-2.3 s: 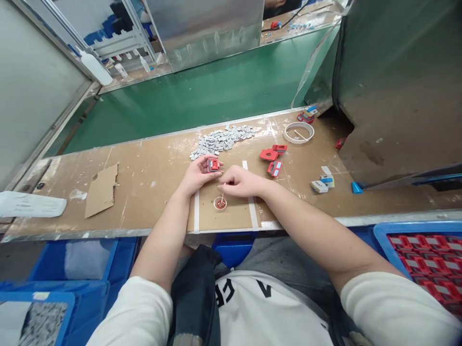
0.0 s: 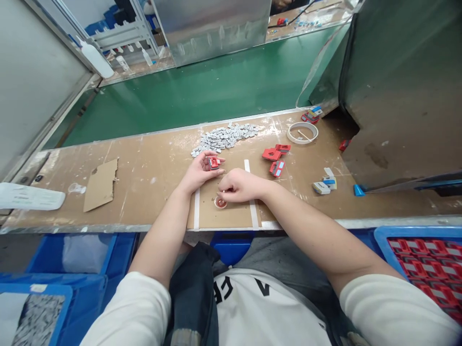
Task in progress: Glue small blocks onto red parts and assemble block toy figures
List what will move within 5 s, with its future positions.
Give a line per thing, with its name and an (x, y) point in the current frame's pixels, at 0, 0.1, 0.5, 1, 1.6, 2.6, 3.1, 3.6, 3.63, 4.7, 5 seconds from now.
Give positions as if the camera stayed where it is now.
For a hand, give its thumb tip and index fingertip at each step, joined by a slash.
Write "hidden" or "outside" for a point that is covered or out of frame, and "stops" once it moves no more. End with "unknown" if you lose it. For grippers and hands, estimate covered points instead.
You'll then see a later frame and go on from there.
thin wooden glue stick: (222, 195) (221, 195) (222, 195) (222, 191) (222, 160) stops
right hand: (223, 196)/(235, 196) (223, 197)/(234, 198) (221, 194)/(236, 195) (216, 184)/(236, 187) (223, 156)/(239, 166) (225, 154)/(241, 164) (222, 157)/(239, 166) (227, 156)/(242, 165) (227, 155)/(242, 164) (226, 158)/(241, 167) (228, 152)/(244, 163)

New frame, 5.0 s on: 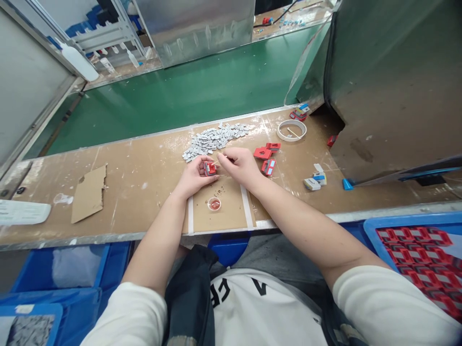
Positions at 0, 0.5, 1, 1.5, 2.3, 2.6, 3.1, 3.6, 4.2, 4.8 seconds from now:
red toy part with grey-blue windows: (209, 169) (209, 168) (201, 162) (202, 163) (196, 163) (204, 166) (212, 173) (202, 163) (204, 170) (203, 180)
thin wooden glue stick: (216, 161) (216, 163) (216, 200) stops
grey, blue and yellow block piece: (312, 185) (312, 185) (312, 185) (311, 180) (210, 159) (212, 163) (203, 168) (201, 165) (200, 162) (205, 170)
left hand: (220, 178)/(212, 163) (220, 177)/(212, 162) (215, 170)/(205, 157) (216, 169)/(208, 157) (208, 169)/(202, 154) (213, 171)/(210, 156) (215, 177)/(216, 163) (213, 167)/(208, 154) (206, 174)/(204, 164) (206, 186)/(204, 176)
right hand: (218, 154)/(234, 164) (215, 157)/(233, 167) (214, 168)/(225, 172) (307, 182)/(314, 179) (212, 154)/(211, 151) (216, 158)/(212, 145) (209, 166)/(205, 151) unknown

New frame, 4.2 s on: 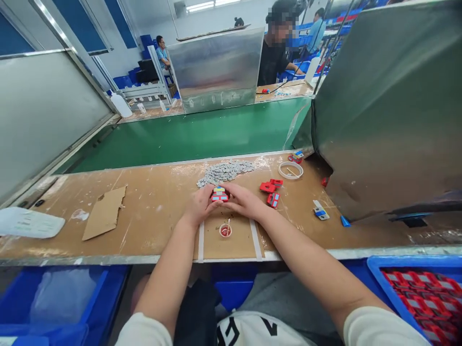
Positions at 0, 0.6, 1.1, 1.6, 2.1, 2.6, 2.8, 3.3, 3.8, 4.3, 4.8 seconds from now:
left hand: (222, 201)/(218, 192) (223, 211)/(219, 203) (215, 200)/(222, 180) (221, 195)/(216, 182) (237, 209)/(229, 196) (237, 205)/(231, 194) (230, 199)/(227, 188) (225, 197)/(224, 183) (225, 197)/(225, 185) (231, 202)/(229, 191) (232, 205)/(232, 196)
right hand: (221, 204)/(216, 189) (220, 213)/(229, 206) (216, 202)/(221, 196) (215, 203)/(219, 189) (216, 221)/(212, 188) (216, 213)/(214, 188) (214, 209)/(215, 179) (216, 197)/(215, 183) (218, 198)/(216, 180) (215, 218)/(214, 187) (216, 219)/(216, 192)

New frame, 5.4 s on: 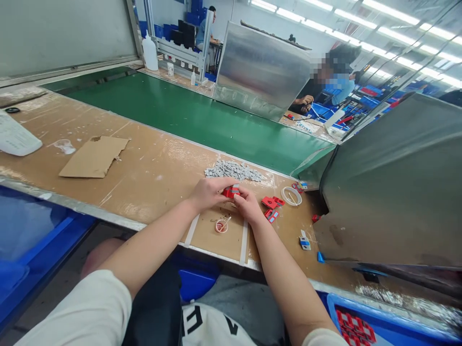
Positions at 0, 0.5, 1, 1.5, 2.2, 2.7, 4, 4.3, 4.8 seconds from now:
red toy part with grey-blue windows: (231, 192) (284, 204) (317, 178) (268, 149) (335, 159) stops
thin wooden glue stick: (226, 222) (226, 222) (226, 222) (226, 222) (226, 222) (226, 222) (224, 218) (225, 218) (236, 215)
grey, blue and yellow block piece: (235, 187) (284, 193) (330, 168) (271, 143) (345, 157) stops
red toy part with grey-blue windows: (269, 203) (269, 203) (269, 203) (269, 203) (269, 203) (266, 199) (229, 183) (228, 183) (228, 189)
left hand: (236, 195)/(239, 184) (227, 184)/(228, 168) (228, 180)/(228, 177) (230, 183)/(227, 187) (229, 183)/(221, 192) (230, 183)/(222, 191) (230, 182)/(225, 177) (228, 178)/(224, 178) (231, 178)/(226, 189)
right hand: (233, 195)/(226, 191) (281, 204)/(244, 188) (285, 195)/(258, 175) (254, 159)/(256, 155) (265, 150)/(270, 144) (263, 207)/(268, 199) (220, 220)/(232, 223) (226, 219)/(234, 222) (237, 204)/(248, 214)

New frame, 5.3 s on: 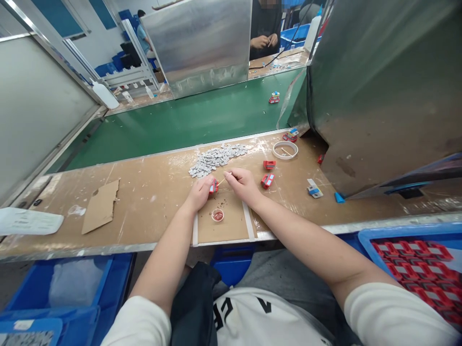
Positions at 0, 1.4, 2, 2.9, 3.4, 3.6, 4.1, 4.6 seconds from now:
thin wooden glue stick: (222, 181) (218, 209) stops
red toy part with grey-blue windows: (213, 187) (198, 181) (200, 179) (204, 180) stops
small grey block: hidden (215, 165) (208, 172) (206, 178) (208, 178) (207, 179) (209, 178) hidden
left hand: (213, 176)/(213, 189) (195, 170)/(203, 179) (196, 169)/(204, 176) (200, 171)/(207, 177) (202, 173)/(208, 178) (203, 174)/(207, 178) (204, 174)/(207, 177) (199, 174)/(207, 178)
right hand: (223, 173)/(237, 183) (213, 166)/(214, 169) (205, 169)/(211, 174) (208, 176)/(212, 181) (209, 179)/(212, 183) (209, 180)/(212, 184) (208, 179)/(212, 183) (207, 184)/(207, 188)

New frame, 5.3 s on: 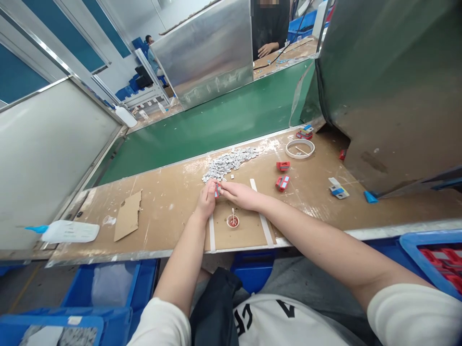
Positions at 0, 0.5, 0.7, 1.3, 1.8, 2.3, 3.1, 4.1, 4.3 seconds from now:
thin wooden glue stick: (233, 215) (233, 215) (233, 215) (233, 215) (232, 215) (231, 215) (230, 216) (233, 210) (232, 190)
red toy part with grey-blue windows: (217, 190) (218, 191) (217, 191) (213, 188) (207, 187) (208, 186) (209, 189) (219, 186) (221, 188)
left hand: (213, 183)/(220, 187) (214, 188)/(219, 187) (214, 187)/(219, 186) (210, 179)/(217, 184) (206, 176)/(208, 180) (210, 180)/(211, 180) (211, 188)/(210, 184) (229, 192)/(223, 178) (231, 195)/(226, 181)
right hand: (219, 192)/(219, 196) (219, 191)/(225, 197) (219, 190)/(221, 196) (217, 186)/(221, 193) (230, 217)/(242, 216) (233, 221)/(243, 221) (228, 219)/(242, 220) (230, 202)/(243, 202) (232, 180)/(247, 184)

